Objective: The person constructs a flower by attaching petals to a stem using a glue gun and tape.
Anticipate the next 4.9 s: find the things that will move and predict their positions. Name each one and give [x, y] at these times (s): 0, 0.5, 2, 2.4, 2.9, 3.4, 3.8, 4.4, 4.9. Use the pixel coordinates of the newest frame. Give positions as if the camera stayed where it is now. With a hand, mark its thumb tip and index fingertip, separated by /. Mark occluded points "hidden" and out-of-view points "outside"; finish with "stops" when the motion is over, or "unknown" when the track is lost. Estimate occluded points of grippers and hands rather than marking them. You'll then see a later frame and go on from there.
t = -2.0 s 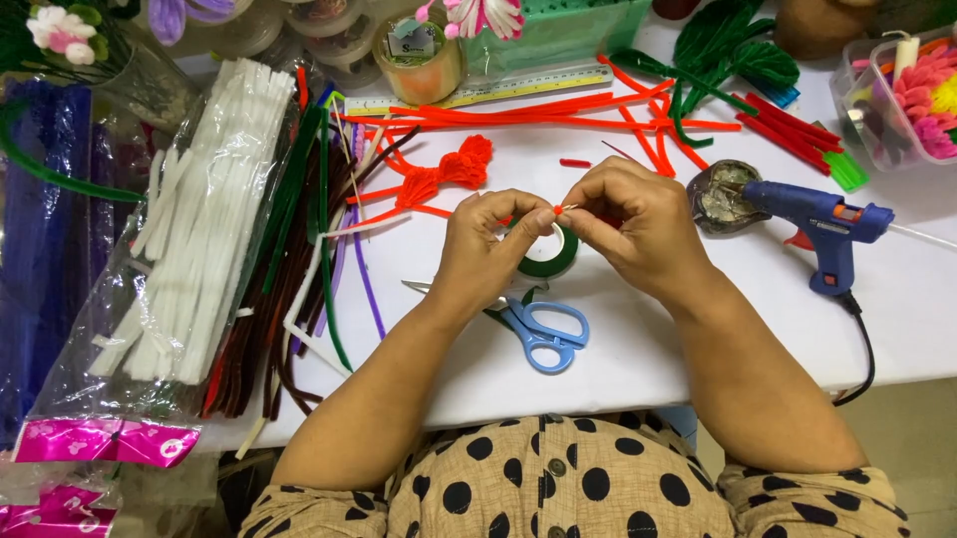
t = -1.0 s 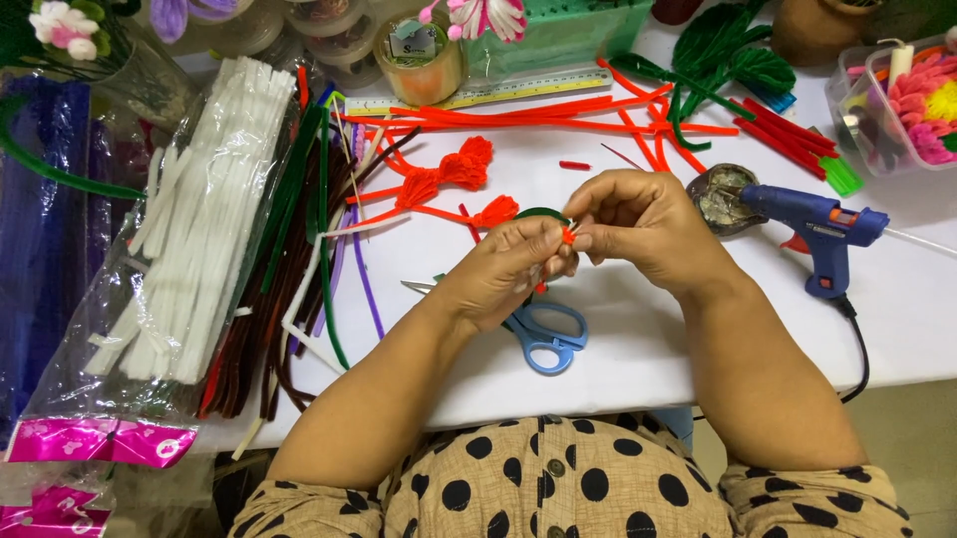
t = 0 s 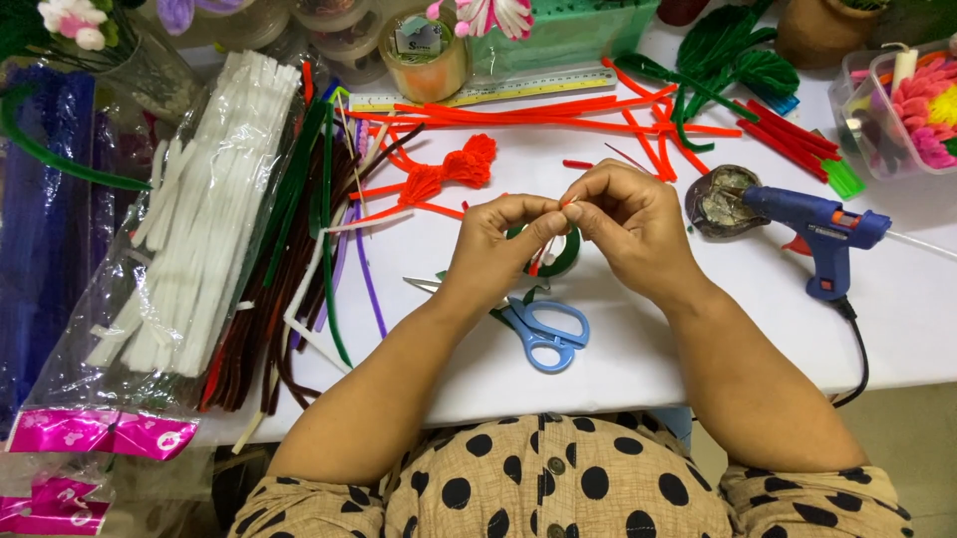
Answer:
red and white stamen bundle: [547, 242] [549, 248] [546, 248] [535, 253] [562, 214] [532, 257] [540, 226] [580, 206] [560, 173]
left hand: [567, 217]/[569, 213] [563, 231]/[567, 244] [562, 224]/[564, 224] [556, 224]/[559, 234] [559, 225]/[560, 212] [556, 228]/[563, 244] [540, 202]/[550, 188] [555, 204]/[549, 198] [548, 201]/[542, 195]
right hand: [564, 207]/[563, 205] [567, 230]/[563, 218] [562, 218]/[561, 219] [562, 221]/[551, 219] [564, 215]/[561, 211] [561, 223]/[553, 215] [574, 199]/[567, 196] [559, 203]/[560, 200] [549, 201]/[549, 196]

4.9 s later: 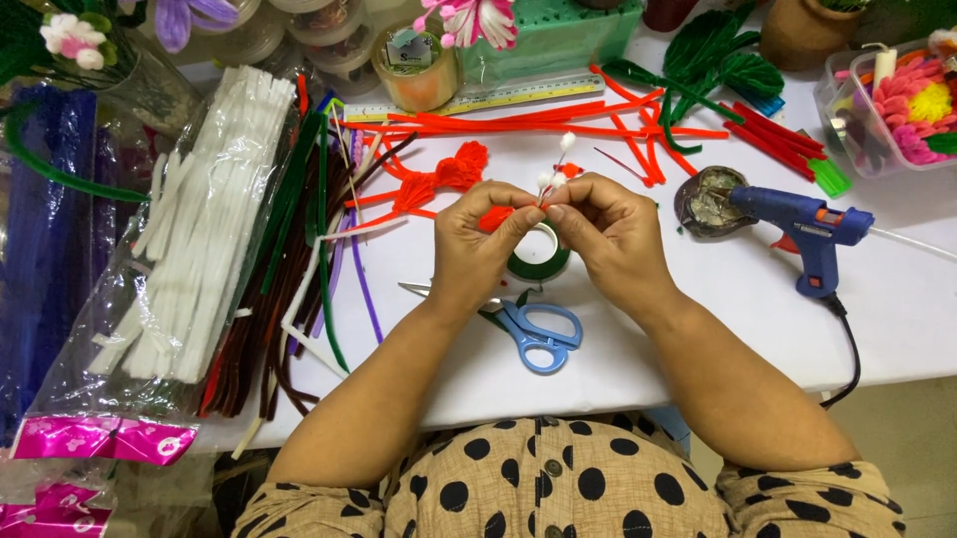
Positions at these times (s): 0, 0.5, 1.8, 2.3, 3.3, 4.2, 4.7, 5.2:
red and white stamen bundle: [553, 181] [567, 172] [569, 170] [564, 190] [505, 160] [520, 161] [527, 169] [535, 154]
left hand: [542, 208]/[536, 203] [546, 213]/[542, 205] [544, 211]/[545, 203] [547, 222]/[543, 218] [526, 196]/[528, 199] [538, 208]/[537, 208] [537, 203]/[534, 206] [545, 202]/[546, 208]
right hand: [543, 208]/[542, 203] [554, 199]/[553, 201] [553, 206]/[556, 198] [561, 209]/[561, 205] [547, 201]/[538, 209] [571, 187]/[568, 193] [552, 207]/[549, 214] [574, 187]/[576, 187]

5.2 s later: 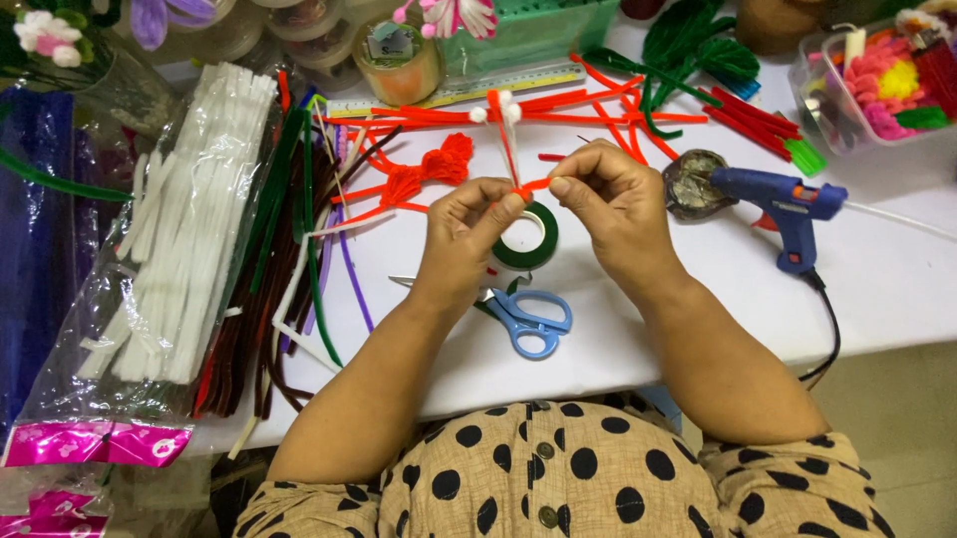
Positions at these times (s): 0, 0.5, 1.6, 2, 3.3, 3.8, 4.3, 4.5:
blue hot glue gun: [782, 199] [782, 199] [660, 254] [660, 253] [778, 185] [775, 200] stops
left hand: [521, 194]/[523, 200] [511, 189]/[516, 184] [531, 203]/[536, 194] [534, 206]/[539, 194] [511, 186]/[516, 177] [515, 187]/[518, 178] [524, 190]/[527, 182] [532, 196]/[538, 189]
right hand: [549, 178]/[551, 178] [798, 263]/[842, 252] [637, 275]/[638, 270] [638, 273]/[636, 272] [764, 208]/[765, 198] [752, 226]/[768, 219] [677, 260]/[676, 236] [576, 191]/[570, 162]

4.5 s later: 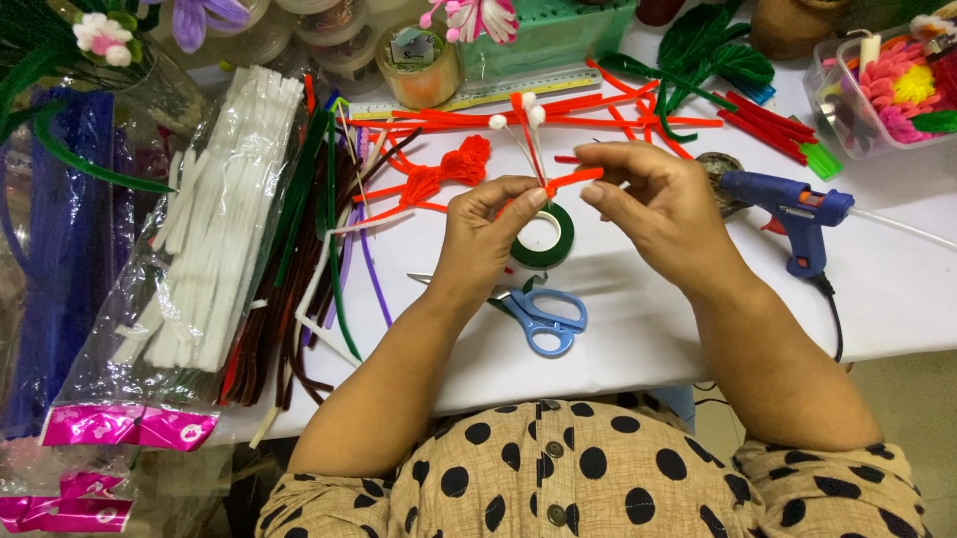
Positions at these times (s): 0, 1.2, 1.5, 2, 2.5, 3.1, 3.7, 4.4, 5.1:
red and white stamen bundle: [532, 149] [497, 138] [499, 138] [496, 154] [500, 171] [500, 158] [512, 145] [509, 143] [534, 159]
left hand: [543, 194]/[549, 187] [516, 173]/[524, 171] [518, 175]/[527, 172] [529, 187]/[534, 191] [529, 191]/[525, 186] [518, 181]/[512, 184] [529, 192]/[516, 177] [520, 181]/[517, 177] [536, 195]/[532, 199]
right hand: [586, 190]/[581, 161] [533, 182]/[519, 180] [536, 184]/[521, 182] [535, 192]/[535, 185] [533, 189]/[532, 191] [518, 187]/[516, 192] [520, 189]/[520, 187] [543, 166]/[545, 158] [548, 167]/[550, 169]

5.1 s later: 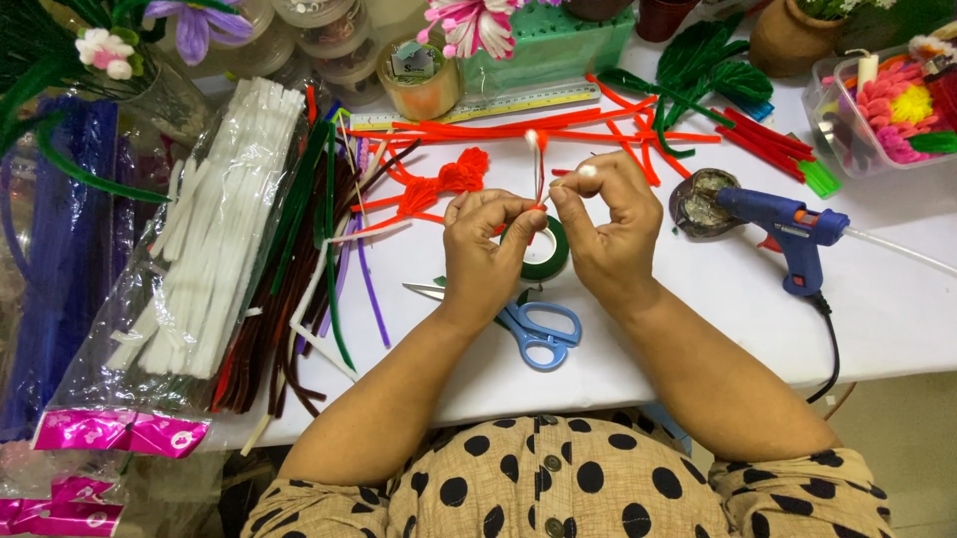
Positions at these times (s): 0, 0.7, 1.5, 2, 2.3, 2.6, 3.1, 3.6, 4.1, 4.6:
red and white stamen bundle: [541, 175] [539, 177] [554, 184] [544, 180] [539, 179] [546, 182] [566, 203] [569, 201] [566, 197] [561, 195]
left hand: [542, 210]/[539, 213] [535, 206]/[530, 203] [545, 217]/[549, 213] [541, 214]/[549, 227] [535, 210]/[544, 221] [541, 215]/[548, 223] [557, 232]/[562, 234] [553, 230]/[558, 231] [551, 226]/[557, 228] [544, 220]/[547, 219]
right hand: [555, 183]/[556, 185] [544, 196]/[549, 206] [555, 184]/[556, 183] [556, 187]/[552, 200] [560, 194]/[560, 210] [569, 196]/[570, 206] [568, 197]/[569, 185] [567, 185]/[576, 182] [590, 162]/[591, 149] [562, 189]/[564, 189]

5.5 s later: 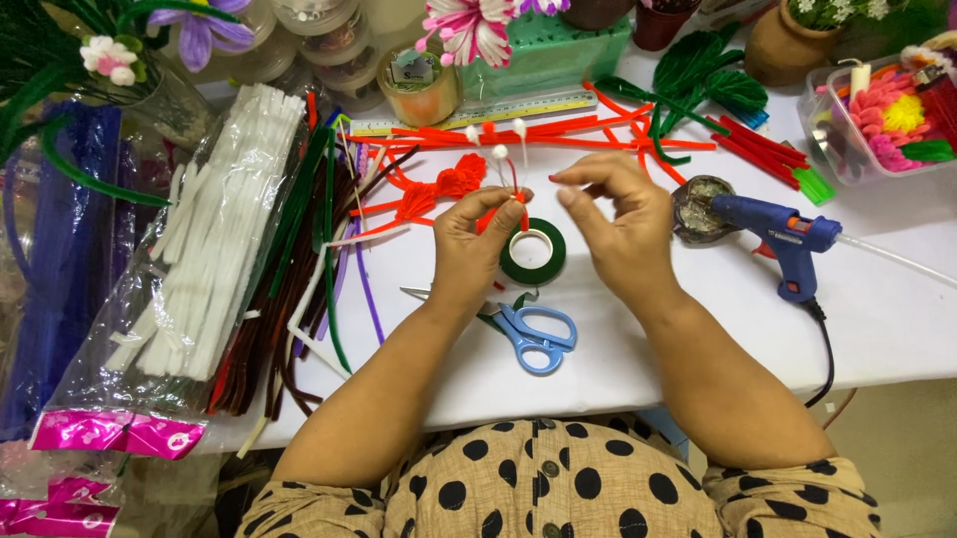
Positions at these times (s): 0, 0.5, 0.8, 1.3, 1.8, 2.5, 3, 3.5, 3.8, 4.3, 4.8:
red and white stamen bundle: [510, 167] [506, 168] [538, 159] [466, 149] [363, 104] [398, 93] [511, 142] [540, 165] [546, 162] stops
green floral tape roll: [531, 253] [531, 253] [531, 253] [530, 248] [552, 224] [556, 186] stops
red pipe-cleaner petal: [487, 221] [487, 221] [487, 221] [487, 221] [487, 221] [493, 219] [555, 188] [564, 198] [564, 197] [562, 209] [560, 210]
left hand: [523, 203]/[526, 195] [522, 203]/[517, 200] [524, 200]/[528, 185] [491, 177]/[503, 175] [381, 140]/[393, 137] [412, 141]/[412, 139] [507, 187]/[505, 179] [531, 204]/[532, 198] [532, 205]/[534, 200] [533, 216]/[532, 217] [542, 226]/[527, 205]
right hand: [559, 189]/[558, 175] [513, 224]/[513, 217] [522, 220]/[520, 223] [523, 228]/[521, 222] [572, 258]/[571, 245] [507, 223]/[490, 195] [559, 213]/[551, 172] [549, 207]/[559, 188] [546, 207]/[560, 185] [542, 216]/[553, 198] [541, 207]/[553, 197]

